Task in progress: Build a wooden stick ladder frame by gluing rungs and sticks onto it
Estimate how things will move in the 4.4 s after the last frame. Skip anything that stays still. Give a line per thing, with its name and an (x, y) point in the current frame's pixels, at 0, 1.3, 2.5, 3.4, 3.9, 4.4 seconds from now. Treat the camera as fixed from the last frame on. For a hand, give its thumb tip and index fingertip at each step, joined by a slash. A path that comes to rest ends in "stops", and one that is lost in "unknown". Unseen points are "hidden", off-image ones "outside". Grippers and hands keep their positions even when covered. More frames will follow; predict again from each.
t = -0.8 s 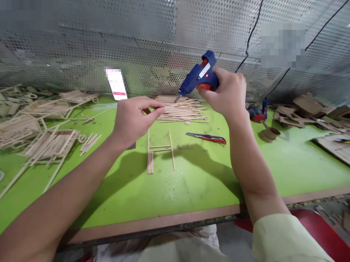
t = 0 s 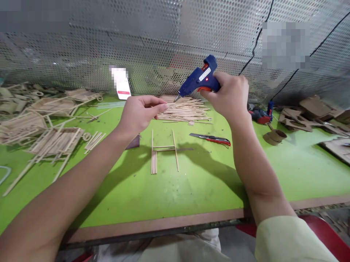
blue hot glue gun: (201, 78) (208, 75) (201, 80) (206, 78) stops
left hand: (168, 106)/(166, 107) (165, 107)/(165, 106) (164, 105)/(164, 107) (159, 101)/(159, 101) stops
right hand: (203, 90)/(207, 89) (209, 89)/(213, 90) (204, 91)/(209, 92) (208, 90)/(212, 91) stops

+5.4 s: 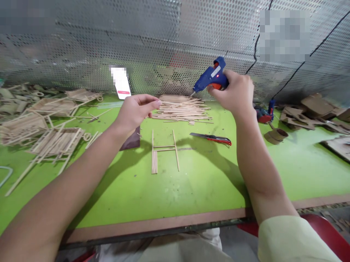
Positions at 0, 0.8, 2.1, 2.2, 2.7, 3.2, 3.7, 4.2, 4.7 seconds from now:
blue hot glue gun: (212, 76) (203, 81) (219, 117) (219, 117) (224, 117) (226, 116) (221, 114) stops
short wooden stick: (172, 102) (173, 103) (140, 62) (156, 87) (156, 131) (160, 138) (162, 140) (163, 139) (171, 145)
left hand: (161, 104)/(160, 104) (162, 104)/(160, 104) (114, 62)/(111, 61) (142, 89)/(136, 86) (146, 131)/(144, 132) (151, 137)/(148, 140) (154, 139)/(151, 142) (155, 139)/(151, 142) (161, 144)/(158, 147)
right hand: (211, 88)/(217, 88) (204, 90)/(210, 90) (225, 116)/(221, 113) (225, 116)/(221, 112) (231, 113)/(224, 111) (234, 112)/(226, 108) (214, 121)/(210, 125) (183, 151)/(181, 154) (182, 150)/(180, 150)

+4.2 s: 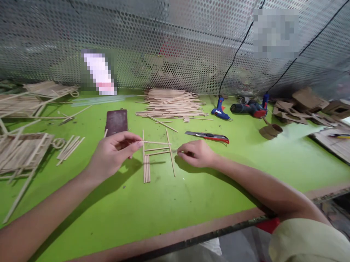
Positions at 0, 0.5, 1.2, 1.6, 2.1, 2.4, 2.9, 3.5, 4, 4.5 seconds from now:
short wooden stick: (155, 143) (165, 149) (164, 149) (164, 150) (166, 152) (167, 160) (161, 162) (157, 165) stops
left hand: (145, 143)/(142, 147) (153, 148)/(150, 152) (152, 151)/(149, 155) (151, 151)/(148, 155) (154, 153)/(151, 154) (151, 157)/(150, 144) (158, 185)/(161, 149) (160, 183)/(163, 148) stops
right hand: (179, 153)/(177, 156) (178, 154)/(176, 153) (176, 154)/(174, 151) (175, 153)/(174, 152) (177, 151)/(177, 155) (180, 161)/(178, 165) (172, 167)/(177, 173) (162, 176)/(161, 177) (166, 178)/(160, 178) (162, 178)/(160, 179)

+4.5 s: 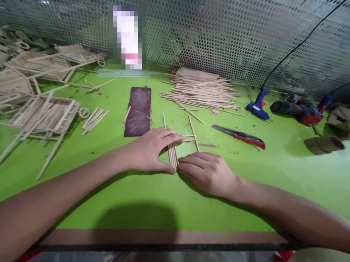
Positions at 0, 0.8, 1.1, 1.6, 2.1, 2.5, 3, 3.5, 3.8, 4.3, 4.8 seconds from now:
right hand: (182, 170)/(180, 170) (180, 169)/(179, 168) (180, 169)/(179, 167) (184, 170)/(177, 163) (186, 169)/(176, 162) (186, 166)/(177, 160) (188, 164)/(178, 160) stops

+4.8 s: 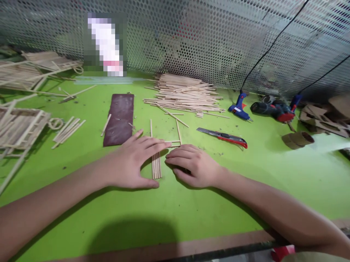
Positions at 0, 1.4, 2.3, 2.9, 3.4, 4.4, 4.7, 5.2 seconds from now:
right hand: (175, 169)/(165, 166) (174, 170)/(165, 167) (174, 170)/(165, 167) (174, 170)/(165, 166) (174, 170)/(165, 166) (171, 171)/(164, 155) (170, 170)/(162, 155) (169, 172)/(162, 151)

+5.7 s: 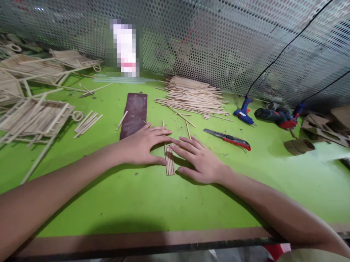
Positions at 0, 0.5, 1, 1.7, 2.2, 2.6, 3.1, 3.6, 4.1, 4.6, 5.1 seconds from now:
right hand: (176, 171)/(167, 149) (180, 167)/(170, 146) (182, 162)/(182, 162) (175, 169)/(167, 152) (177, 172)/(168, 157) (176, 167)/(168, 151) (178, 175)/(170, 162) (182, 189)/(173, 179) (181, 185)/(171, 176) (182, 178)/(171, 168) (182, 179)/(169, 167)

